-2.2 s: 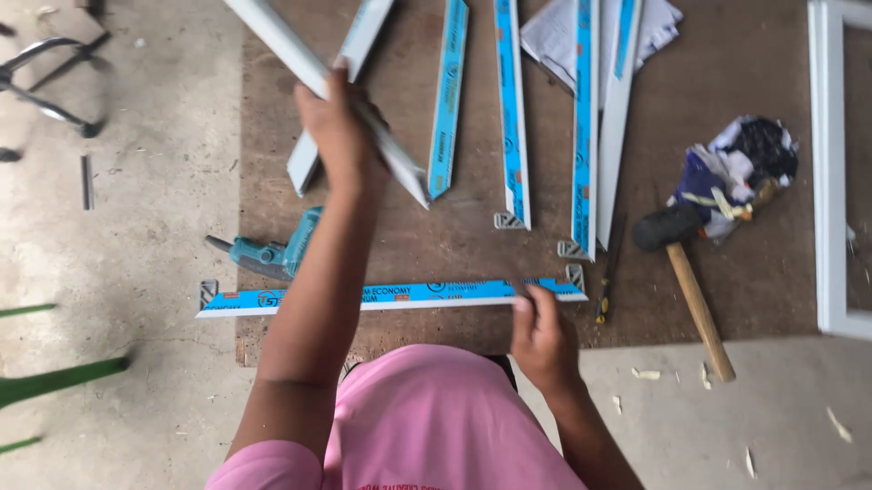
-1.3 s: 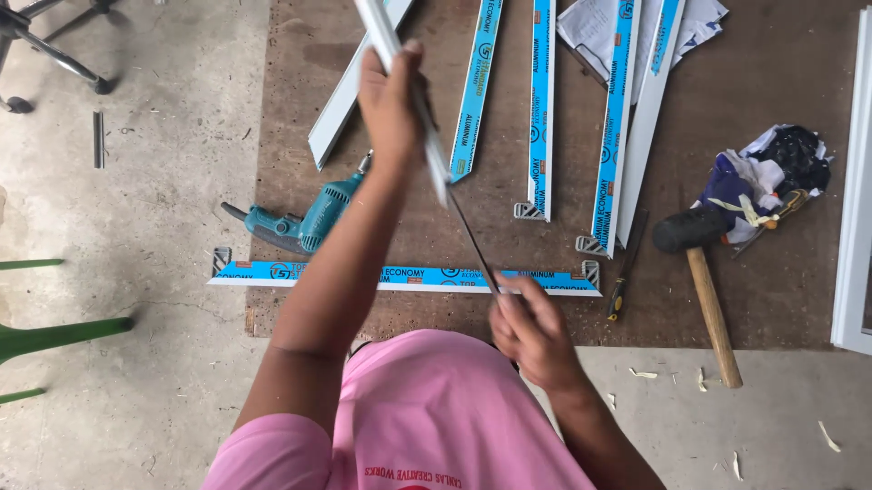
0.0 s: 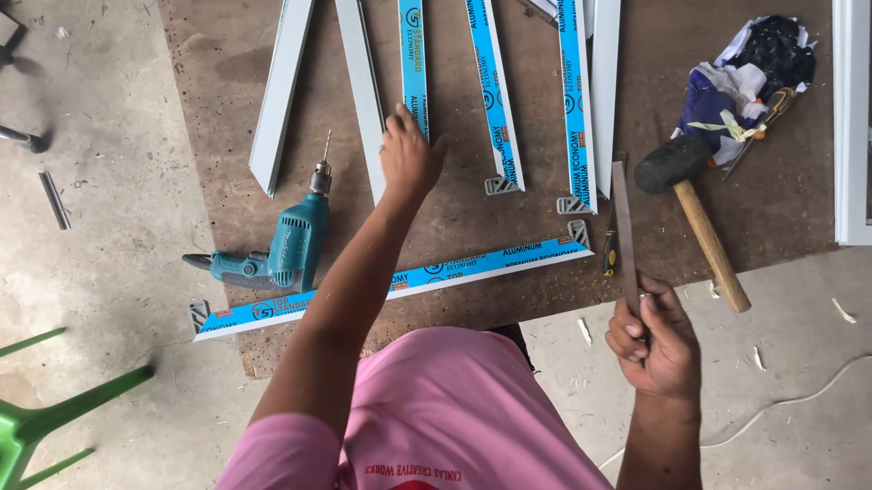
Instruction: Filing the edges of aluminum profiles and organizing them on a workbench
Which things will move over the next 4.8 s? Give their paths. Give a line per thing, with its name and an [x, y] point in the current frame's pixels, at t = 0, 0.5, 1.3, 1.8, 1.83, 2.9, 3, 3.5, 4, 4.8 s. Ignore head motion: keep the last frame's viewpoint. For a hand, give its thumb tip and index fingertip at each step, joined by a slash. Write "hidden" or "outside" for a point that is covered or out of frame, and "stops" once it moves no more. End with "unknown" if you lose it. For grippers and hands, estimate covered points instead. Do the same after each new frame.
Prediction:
metal hand file: [625, 245] [532, 241] [497, 199] [483, 237] [481, 236] [478, 259] [490, 256] [503, 239] [506, 261] [487, 248]
short mitered aluminum profile: [413, 61] [423, 32] [392, 52] [297, 102] [295, 100] [289, 83] [293, 86] [304, 92] [258, 104] [341, 71]
left hand: [447, 141]/[399, 108] [463, 62]/[436, 60] [462, 71]/[438, 87] [229, 61]/[321, 89] [225, 64]/[319, 89] [282, 44]/[340, 86] [287, 36]/[339, 81] [292, 36]/[349, 67] [191, 50]/[286, 85] [356, 40]/[373, 85]
right hand: [647, 304]/[641, 274] [545, 296]/[550, 269] [507, 226]/[504, 204] [524, 299]/[511, 274] [522, 299]/[509, 274] [520, 331]/[509, 316] [529, 322]/[517, 286] [543, 297]/[546, 285] [545, 331]/[537, 295] [529, 294]/[517, 283]

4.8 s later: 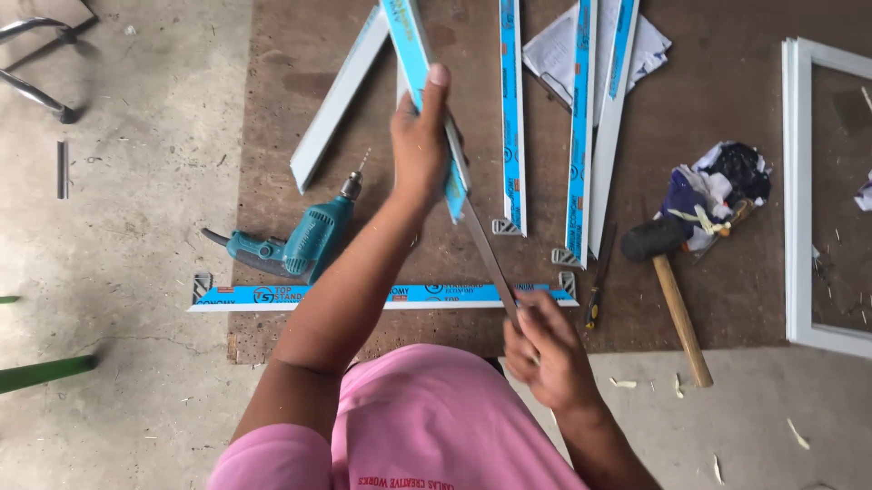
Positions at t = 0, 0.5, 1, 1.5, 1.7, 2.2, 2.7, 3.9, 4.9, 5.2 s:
metal hand file: [493, 269] [574, 284] [563, 199] [465, 276] [470, 252] [498, 260] [462, 263] [461, 252] [461, 257] [468, 261]
short mitered aluminum profile: [424, 88] [488, 283] [445, 118] [402, 91] [424, 102] [320, 73] [353, 96] [355, 89] [351, 89] [328, 88]
left hand: [439, 71]/[436, 111] [449, 243]/[484, 267] [433, 153]/[439, 153] [376, 105]/[403, 124] [406, 132]/[422, 154] [311, 95]/[352, 127] [320, 76]/[372, 105] [327, 68]/[371, 90] [323, 65]/[370, 112] [302, 73]/[349, 115]
right hand: [524, 317]/[514, 306] [557, 318]/[595, 309] [531, 241]/[549, 252] [488, 334]/[476, 329] [479, 276]/[485, 267] [518, 312]/[520, 304] [497, 321]/[491, 310] [493, 314]/[491, 314] [489, 322]/[489, 320] [494, 320]/[496, 326]

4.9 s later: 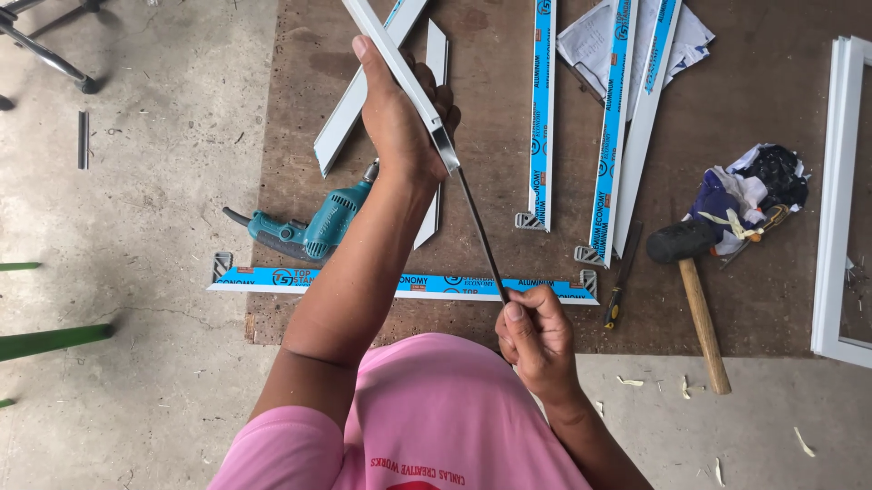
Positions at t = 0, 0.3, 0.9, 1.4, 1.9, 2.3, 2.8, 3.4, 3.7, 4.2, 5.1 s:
metal hand file: [485, 245] [492, 250] [541, 272] [553, 287] [548, 277] [529, 257] [538, 256] [537, 250] [525, 265] [544, 243] [567, 226]
short mitered aluminum profile: [396, 68] [371, 67] [451, 67] [435, 136] stops
short mitered aluminum profile: [357, 93] [357, 93] [357, 93] [357, 93] [350, 4] outside [552, 19] [531, 32] [497, 22] [486, 37] [407, 10]
left hand: [352, 40]/[399, 91] [331, 48]/[377, 94] [459, 164]/[423, 153] [424, 143]/[403, 118] [325, 84]/[318, 90] [419, 5]/[421, 22] outside/[472, 19] outside/[462, 9] outside/[445, 5] [468, 5]/[446, 13] [419, 4]/[401, 6]
right hand: [511, 312]/[512, 310] [517, 311]/[518, 317] [561, 321]/[557, 322] [576, 331]/[568, 326] [570, 318]/[561, 313] [539, 316]/[544, 298] [553, 334]/[550, 311] [556, 327]/[552, 300] [557, 328]/[551, 306] [560, 303]/[573, 294] [570, 303]/[581, 280]

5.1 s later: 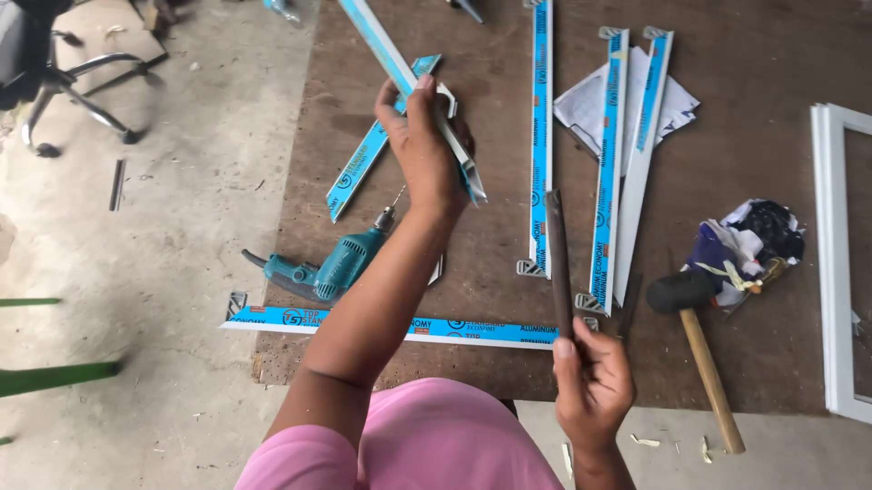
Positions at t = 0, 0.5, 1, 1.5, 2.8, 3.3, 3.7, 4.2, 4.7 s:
metal hand file: [560, 272] [504, 268] [498, 264] [524, 305] [515, 296] [551, 316] [635, 316] [566, 207] [516, 330]
short mitered aluminum profile: [411, 93] [410, 101] [396, 96] [356, 87] [364, 123] stops
short mitered aluminum profile: [371, 147] [371, 147] [371, 147] [371, 147] [445, 135] [447, 126] [477, 290] [510, 170] [450, 133]
left hand: [424, 82]/[409, 82] [413, 92]/[409, 90] [410, 97]/[390, 90] [337, 143]/[328, 121] [422, 101]/[438, 114] [436, 109]/[449, 115] [434, 279]/[442, 278] [503, 253]/[497, 254] [429, 135]/[470, 160]
right hand: [564, 347]/[575, 325] [528, 340]/[524, 324] [524, 336]/[518, 320] [552, 350]/[541, 344] [535, 359]/[527, 347] [558, 363]/[557, 349] [627, 342]/[620, 338] [538, 273]/[528, 274] [532, 385]/[528, 381]

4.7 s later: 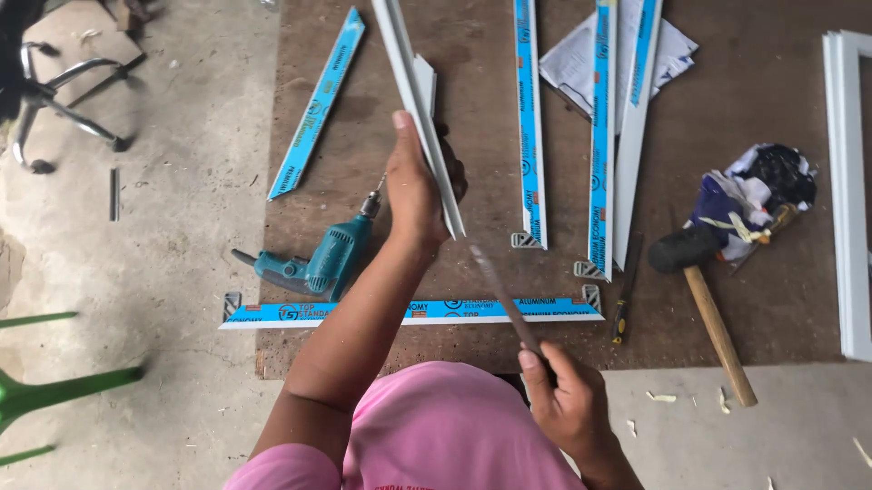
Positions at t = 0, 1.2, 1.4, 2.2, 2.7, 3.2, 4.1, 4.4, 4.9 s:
metal hand file: [510, 306] [533, 300] [608, 303] [576, 285] [613, 324] [654, 319] [655, 355] stops
short mitered aluminum profile: [425, 88] [425, 88] [425, 88] [425, 88] [425, 88] [425, 88] [425, 88] [446, 165] [618, 328]
short mitered aluminum profile: [416, 109] [370, 43] [341, 45] [309, 59] [333, 100] [324, 134] stops
long aluminum profile with corner brackets: [413, 313] [413, 313] [413, 313] [413, 313] [413, 313] [410, 314] [385, 314] stops
left hand: [396, 113]/[443, 135] [391, 109]/[360, 99] [331, 134]/[308, 131] [307, 132]/[279, 132] [333, 178]/[291, 162] [460, 324]/[455, 285] [427, 245]/[382, 221] [406, 233]/[392, 226] [429, 316]/[418, 290]
right hand: [529, 360]/[526, 356] [544, 345]/[538, 347] [610, 348]/[601, 353] [579, 331]/[575, 345] [583, 357]/[597, 358] [639, 344]/[651, 338] [596, 344]/[607, 330] [542, 334]/[551, 320] [795, 320]/[739, 265]

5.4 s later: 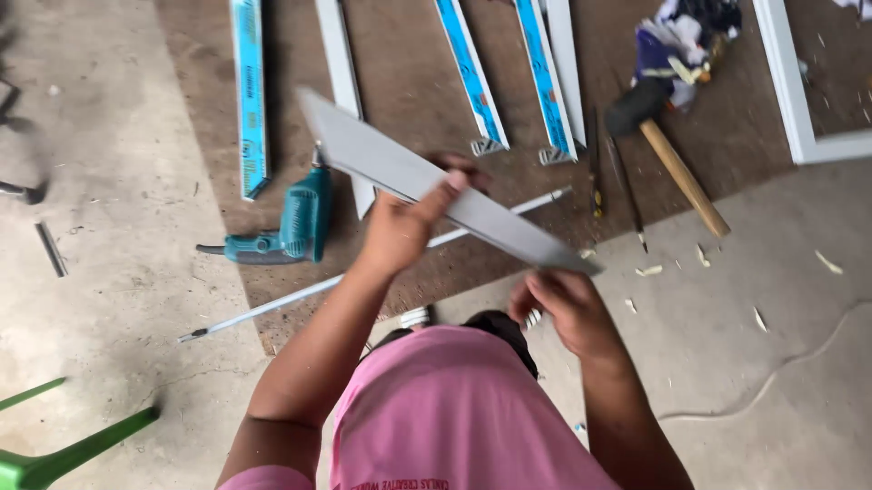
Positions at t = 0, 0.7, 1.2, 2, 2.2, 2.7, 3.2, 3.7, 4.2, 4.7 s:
short mitered aluminum profile: [436, 188] [502, 192] [712, 122] [742, 133] [702, 124] [658, 115] [693, 131] [692, 143] [722, 166] [508, 195]
long aluminum profile with corner brackets: [377, 265] [377, 265] [378, 264] [378, 264] [377, 265] [372, 269] [375, 268] [368, 268] [364, 284] [359, 291]
left hand: [475, 183]/[479, 165] [537, 224]/[517, 235] [477, 237]/[477, 221] [476, 236]/[476, 224] [479, 236]/[476, 228] [478, 237]/[480, 222] [485, 235]/[485, 223] [477, 241]/[482, 230] [535, 239]/[533, 205] [550, 217]/[541, 215]
right hand: [531, 275]/[513, 309] [499, 275]/[521, 234] [633, 153]/[660, 135] [646, 161]/[651, 169] [628, 173]/[630, 161] [600, 161]/[612, 153] [569, 211]/[567, 168] [830, 118]/[712, 132] [745, 180]/[666, 176] [662, 109]/[662, 90]

